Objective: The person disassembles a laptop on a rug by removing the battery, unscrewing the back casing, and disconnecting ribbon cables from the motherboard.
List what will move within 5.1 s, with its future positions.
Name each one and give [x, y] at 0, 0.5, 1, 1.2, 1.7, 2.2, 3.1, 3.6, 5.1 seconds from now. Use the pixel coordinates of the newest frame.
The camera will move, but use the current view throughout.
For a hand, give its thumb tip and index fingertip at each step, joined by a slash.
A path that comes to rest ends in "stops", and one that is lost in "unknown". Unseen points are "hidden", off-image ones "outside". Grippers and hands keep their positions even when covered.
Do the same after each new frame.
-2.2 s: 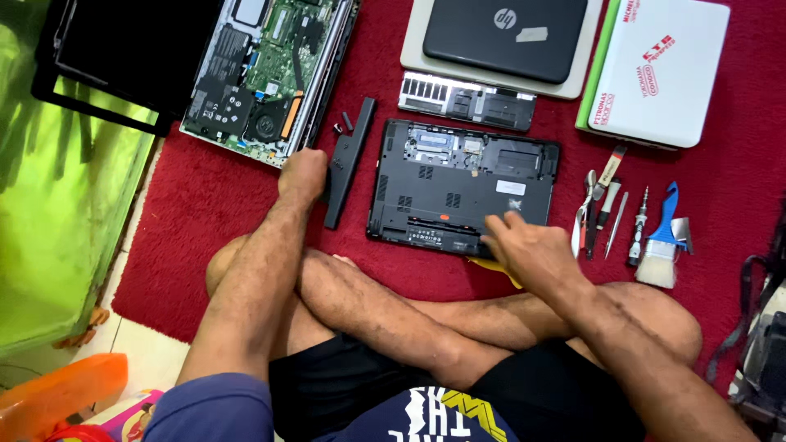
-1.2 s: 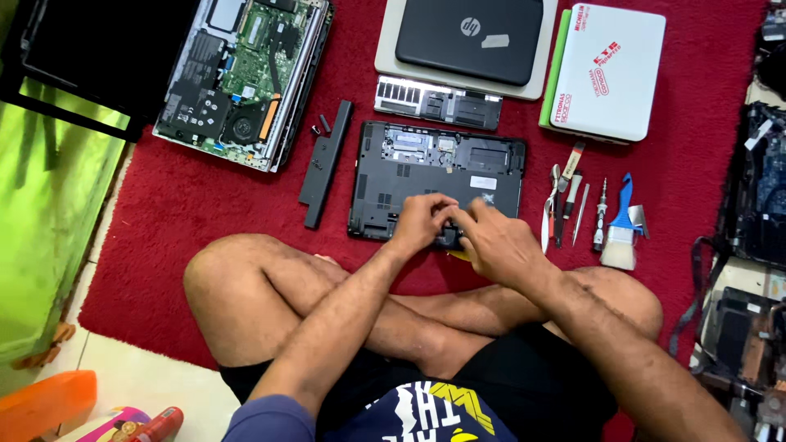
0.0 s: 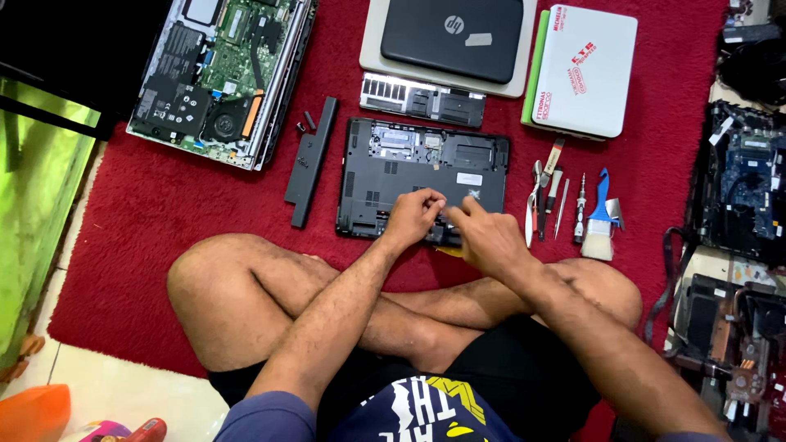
left hand: [442, 205]/[444, 204] [442, 204]/[443, 201] [443, 204]/[445, 201] [445, 205]/[444, 202] [445, 206]/[446, 202] [445, 205]/[445, 202] [445, 210]/[445, 207] [478, 225]/[482, 219] [503, 240]/[505, 237]
right hand: [463, 226]/[458, 222] [458, 223]/[459, 224] [466, 224]/[464, 228] [468, 229]/[461, 228] [472, 226]/[454, 209] [476, 229]/[466, 227] [473, 230]/[462, 230] [535, 231]/[528, 220] [510, 247]/[508, 219]

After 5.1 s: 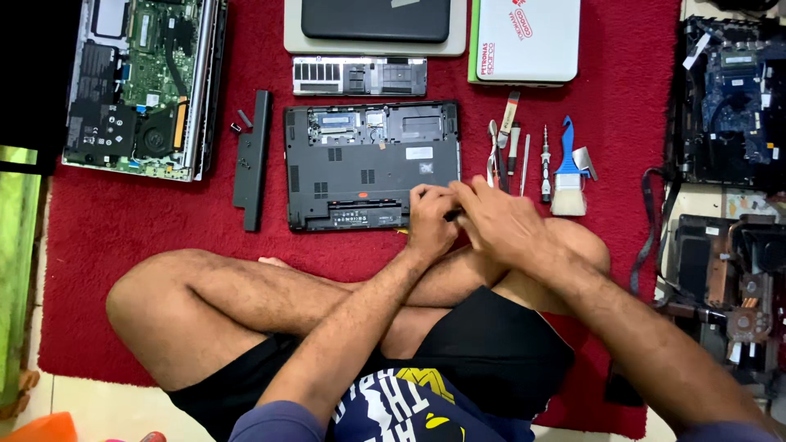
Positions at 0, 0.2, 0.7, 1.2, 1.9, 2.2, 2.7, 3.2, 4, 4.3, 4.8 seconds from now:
brown-handled screwdriver: hidden hidden [466, 209] hidden hidden hidden [463, 212] [467, 209] [489, 217] [485, 214] [473, 218]
left hand: [464, 212]/[464, 209] [467, 203]/[468, 202] [267, 126]/[273, 119] [248, 158]/[243, 157] [207, 138]/[214, 143] [317, 141]/[322, 147] [447, 210]/[444, 202] [445, 212]/[448, 204] [457, 225]/[458, 214] [461, 227]/[468, 204] [455, 228]/[465, 200]
right hand: [461, 221]/[454, 192] [466, 204]/[478, 203] [471, 211]/[463, 188] [466, 211]/[458, 187] [469, 209]/[468, 198] [465, 201]/[475, 202] [464, 207]/[475, 209] [475, 208]/[479, 208] [500, 219]/[496, 211] [491, 214]/[491, 213] [484, 216]/[489, 224]

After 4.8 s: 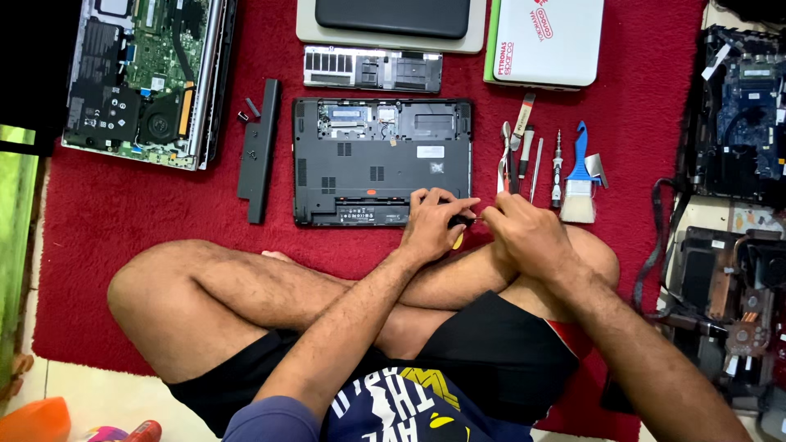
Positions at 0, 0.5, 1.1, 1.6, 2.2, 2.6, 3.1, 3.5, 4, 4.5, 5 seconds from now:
brown-handled screwdriver: [483, 220] hidden hidden hidden hidden hidden [475, 164] stops
left hand: [462, 228]/[474, 201] [483, 233]/[483, 209] [473, 218]/[477, 217] [476, 218]/[476, 221] [464, 219]/[463, 172] [382, 185]/[363, 135] [317, 202]/[297, 181] [314, 190]/[298, 183] [276, 191]/[235, 166] [254, 141]/[253, 139] [257, 141]/[257, 141]
right hand: [495, 219]/[499, 227] [486, 221]/[483, 203] [484, 217]/[486, 206] [480, 224]/[474, 209] [482, 222]/[490, 219] [485, 218]/[490, 212] [459, 170]/[469, 160] [465, 162]/[472, 152] [466, 170]/[474, 152] stops

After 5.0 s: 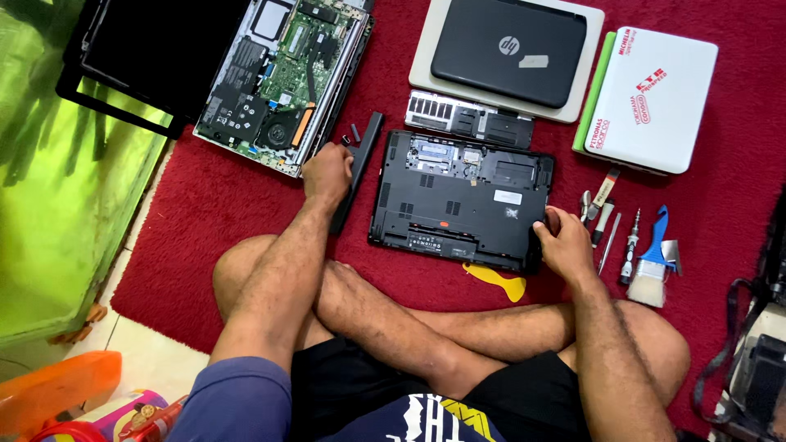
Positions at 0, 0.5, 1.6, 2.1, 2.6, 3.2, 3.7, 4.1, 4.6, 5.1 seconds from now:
brown-handled screwdriver: [553, 222] [571, 226] [514, 225] [519, 223] [510, 224] [501, 225] [444, 228] [438, 223] hidden hidden
left hand: [351, 160]/[349, 160] [352, 160]/[350, 162] [455, 218]/[455, 210] [456, 213]/[458, 205] [449, 204]/[452, 201] [448, 207]/[452, 207] [385, 163]/[390, 145] [339, 147]/[345, 147] [338, 138]/[341, 138] [345, 152]/[351, 150]
right hand: [535, 226]/[546, 209] [551, 229]/[553, 218] [532, 220]/[555, 221] [540, 218]/[563, 219] [529, 227]/[554, 237] [512, 228]/[536, 239] [441, 226]/[447, 222] [435, 223]/[438, 219] [422, 228]/[426, 214] [430, 226]/[420, 214]

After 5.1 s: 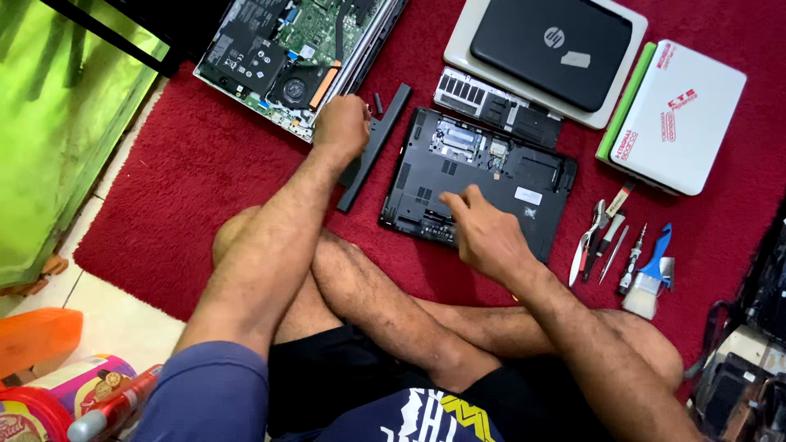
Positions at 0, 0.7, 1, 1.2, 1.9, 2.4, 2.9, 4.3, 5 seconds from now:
brown-handled screwdriver: hidden hidden hidden hidden [449, 222] [477, 200] [479, 191] [421, 224] hidden
left hand: [364, 125]/[369, 123] [370, 132]/[366, 132] [370, 111]/[365, 117] [372, 104]/[376, 124] [412, 189]/[412, 186] [423, 189]/[422, 187] [421, 171]/[420, 171] [355, 98]/[368, 109] [370, 99]/[380, 112]
right hand: [455, 218]/[445, 204] [457, 213]/[436, 194] [454, 207]/[461, 210] [455, 215]/[450, 189] [451, 220]/[451, 211] [474, 202]/[481, 194] [487, 189]/[492, 184] [415, 224]/[416, 222] [422, 234]/[407, 229]

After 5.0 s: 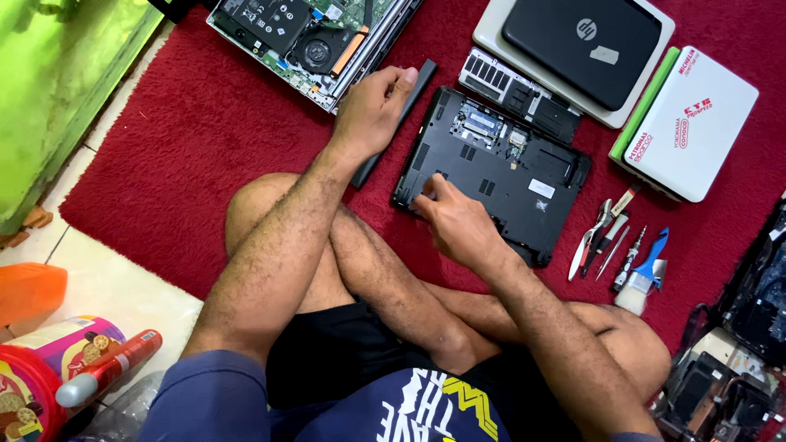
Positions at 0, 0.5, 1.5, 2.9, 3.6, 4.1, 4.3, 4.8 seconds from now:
left hand: [414, 72]/[415, 87] [409, 73]/[407, 83] [399, 106]/[395, 102] [384, 107]/[385, 105] [401, 77]/[399, 79] [421, 73]/[428, 91] [412, 107]/[416, 115] [428, 126]/[429, 129]
right hand: [441, 217]/[425, 211] [435, 215]/[417, 192] [428, 202]/[419, 192] [436, 205]/[419, 185] [433, 207]/[428, 193] [426, 209]/[408, 161] [422, 208]/[414, 174] [454, 203]/[458, 199]

